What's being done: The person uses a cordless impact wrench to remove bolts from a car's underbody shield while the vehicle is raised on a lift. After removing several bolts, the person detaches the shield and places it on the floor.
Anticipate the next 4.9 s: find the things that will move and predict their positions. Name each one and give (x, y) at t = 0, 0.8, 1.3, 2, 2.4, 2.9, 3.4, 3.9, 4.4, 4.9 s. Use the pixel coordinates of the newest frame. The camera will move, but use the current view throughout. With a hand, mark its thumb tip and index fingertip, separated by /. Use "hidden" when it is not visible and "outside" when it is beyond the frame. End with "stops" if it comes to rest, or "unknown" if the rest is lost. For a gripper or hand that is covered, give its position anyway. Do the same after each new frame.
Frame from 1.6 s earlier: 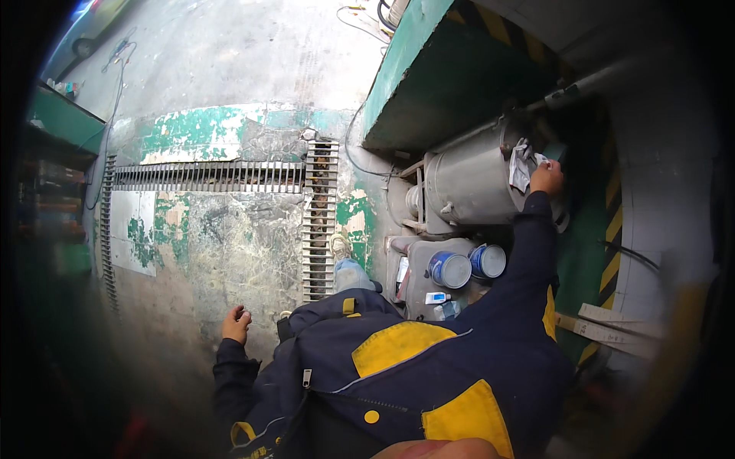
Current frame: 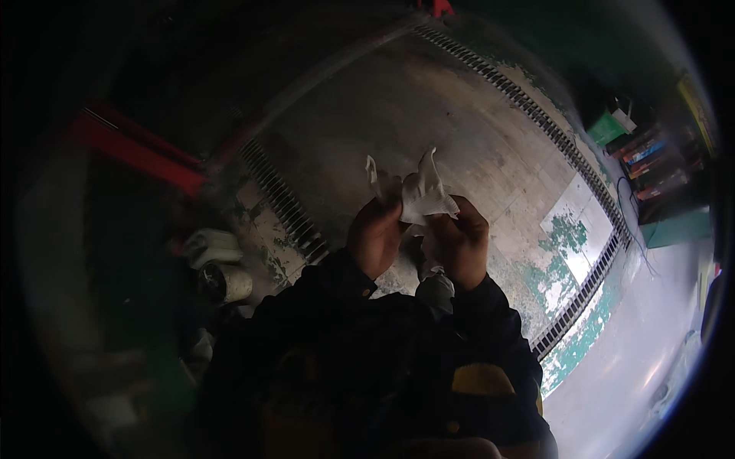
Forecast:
left hand: (395, 204)/(414, 183) (332, 47)/(331, 52) (306, 10)/(304, 15) outside outside outside outside outside outside outside
right hand: (440, 221)/(437, 208) (336, 34)/(334, 35) (311, 5)/(311, 6) outside outside outside outside outside outside outside

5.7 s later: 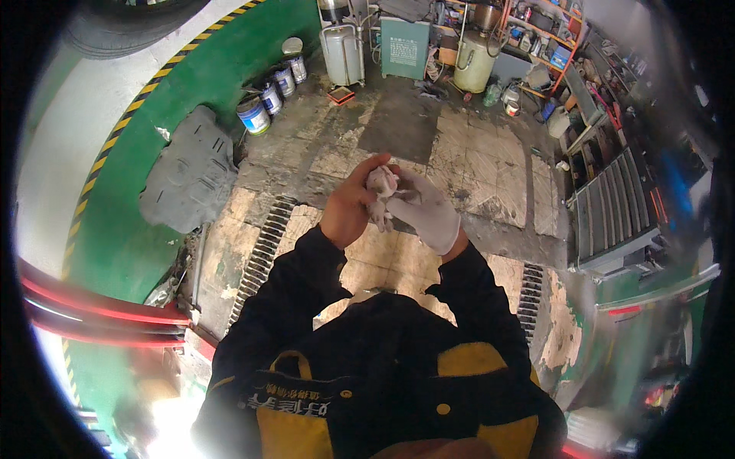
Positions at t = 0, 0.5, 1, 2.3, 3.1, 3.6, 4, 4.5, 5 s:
left hand: (374, 181)/(387, 158) (390, 211)/(395, 198) (389, 199)/(393, 193) (395, 238)/(391, 221) (392, 222)/(399, 212) (385, 213)/(390, 201) (378, 177)/(391, 181) (339, 161)/(365, 153) (328, 148)/(370, 141)
right hand: (391, 202)/(390, 171) (433, 179)/(425, 173) (418, 188)/(419, 179) (379, 253)/(380, 241) (375, 233)/(376, 219) (367, 239)/(368, 228) (365, 233)/(363, 227) (400, 203)/(397, 199) (365, 226)/(373, 206)

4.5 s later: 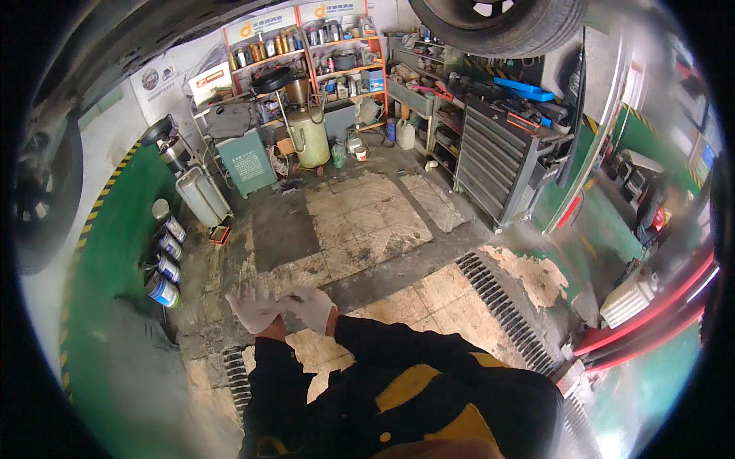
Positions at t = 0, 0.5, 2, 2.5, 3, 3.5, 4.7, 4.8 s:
green cordless impact wrench: hidden hidden (361, 378) (355, 361) (325, 252) (342, 74) (314, 8) (315, 9)
left hand: (228, 298)/(245, 280) (213, 294)/(240, 270) (349, 376)/(356, 386) (354, 367)/(350, 367) (273, 267)/(276, 250) (275, 32)/(292, 35) outside outside
right hand: (288, 303)/(285, 301) (274, 335)/(270, 318) (406, 419)/(410, 421) (370, 373)/(363, 357) (307, 261)/(307, 251) (309, 86)/(311, 85) (295, 7)/outside (292, 8)/outside

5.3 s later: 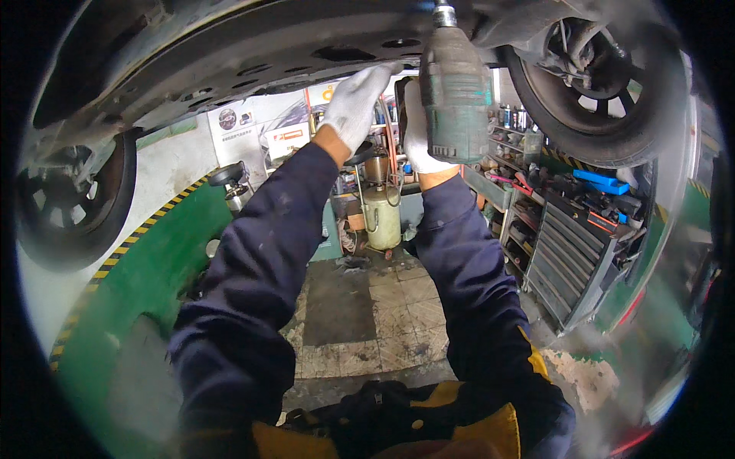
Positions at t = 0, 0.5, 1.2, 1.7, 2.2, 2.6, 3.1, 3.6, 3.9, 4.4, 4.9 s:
green cordless impact wrench: (454, 94) (449, 97) (443, 98) (448, 104) (453, 109) (439, 128) (456, 170) (480, 183) (493, 189) (473, 134) (450, 111)
left hand: (382, 72)/(397, 70) (392, 68)/(407, 69) (358, 69)/(370, 52) (394, 28)/(419, 25) (429, 5)/(453, 13) (429, 5)/(449, 16) (418, 4)/(441, 11) (418, 6)/(445, 13) (434, 14)/(448, 17) (429, 2)/(456, 13) outside/(462, 11)
right hand: (404, 92)/(410, 77) (394, 92)/(396, 79) (379, 91)/(381, 67) (397, 90)/(415, 65) (407, 105)/(437, 68) (416, 115)/(417, 86) (420, 168)/(441, 132) (440, 176)/(466, 149) (450, 184)/(473, 159) (427, 130)/(445, 95) (398, 104)/(421, 62)

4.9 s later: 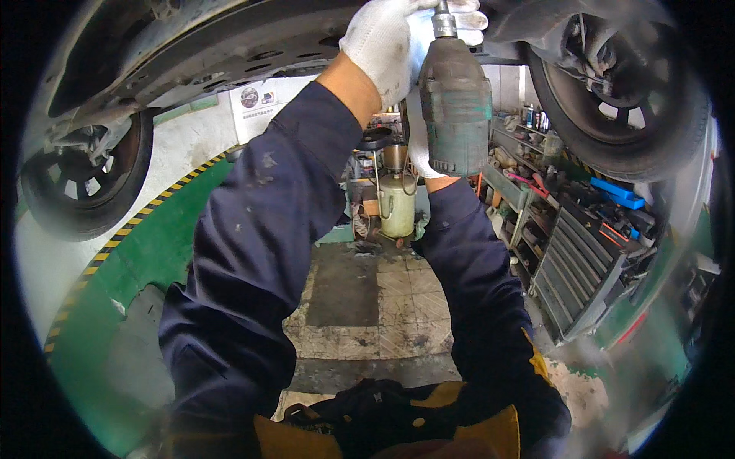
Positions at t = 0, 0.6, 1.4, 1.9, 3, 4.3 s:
green cordless impact wrench: (454, 106) (455, 150) (305, 176) (191, 131) (194, 131) (192, 138)
left hand: outside/(469, 4) (456, 28)/(485, 48) (205, 134)/(214, 123) (138, 124)/(145, 118) (145, 87)/(167, 77) (147, 75)/(166, 74)
right hand: (402, 95)/(425, 55) (411, 116)/(438, 84) (269, 180)/(282, 148) (172, 138)/(174, 110) (181, 132)/(192, 99) (183, 137)/(184, 117)

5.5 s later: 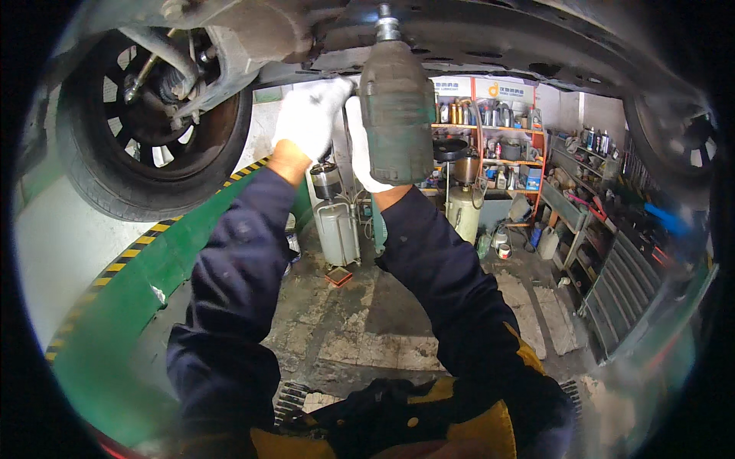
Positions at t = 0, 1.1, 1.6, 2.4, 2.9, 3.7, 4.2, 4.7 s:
green cordless impact wrench: (396, 110) (398, 111) (554, 145) (565, 110) (556, 112) (562, 115) (562, 118) (558, 120)
left hand: (340, 99)/(350, 88) (352, 31)/(367, 34) (356, 18)/(386, 26) outside/(389, 8) outside/(383, 11) outside/(384, 2) outside/(382, 10) outside/(395, 5)
right hand: (353, 110)/(366, 87) (381, 95)/(370, 81) (517, 133)/(532, 101) (527, 105)/(536, 77) (523, 92)/(532, 65) (523, 95)/(531, 68) (527, 98)/(535, 69) (522, 100)/(530, 73)

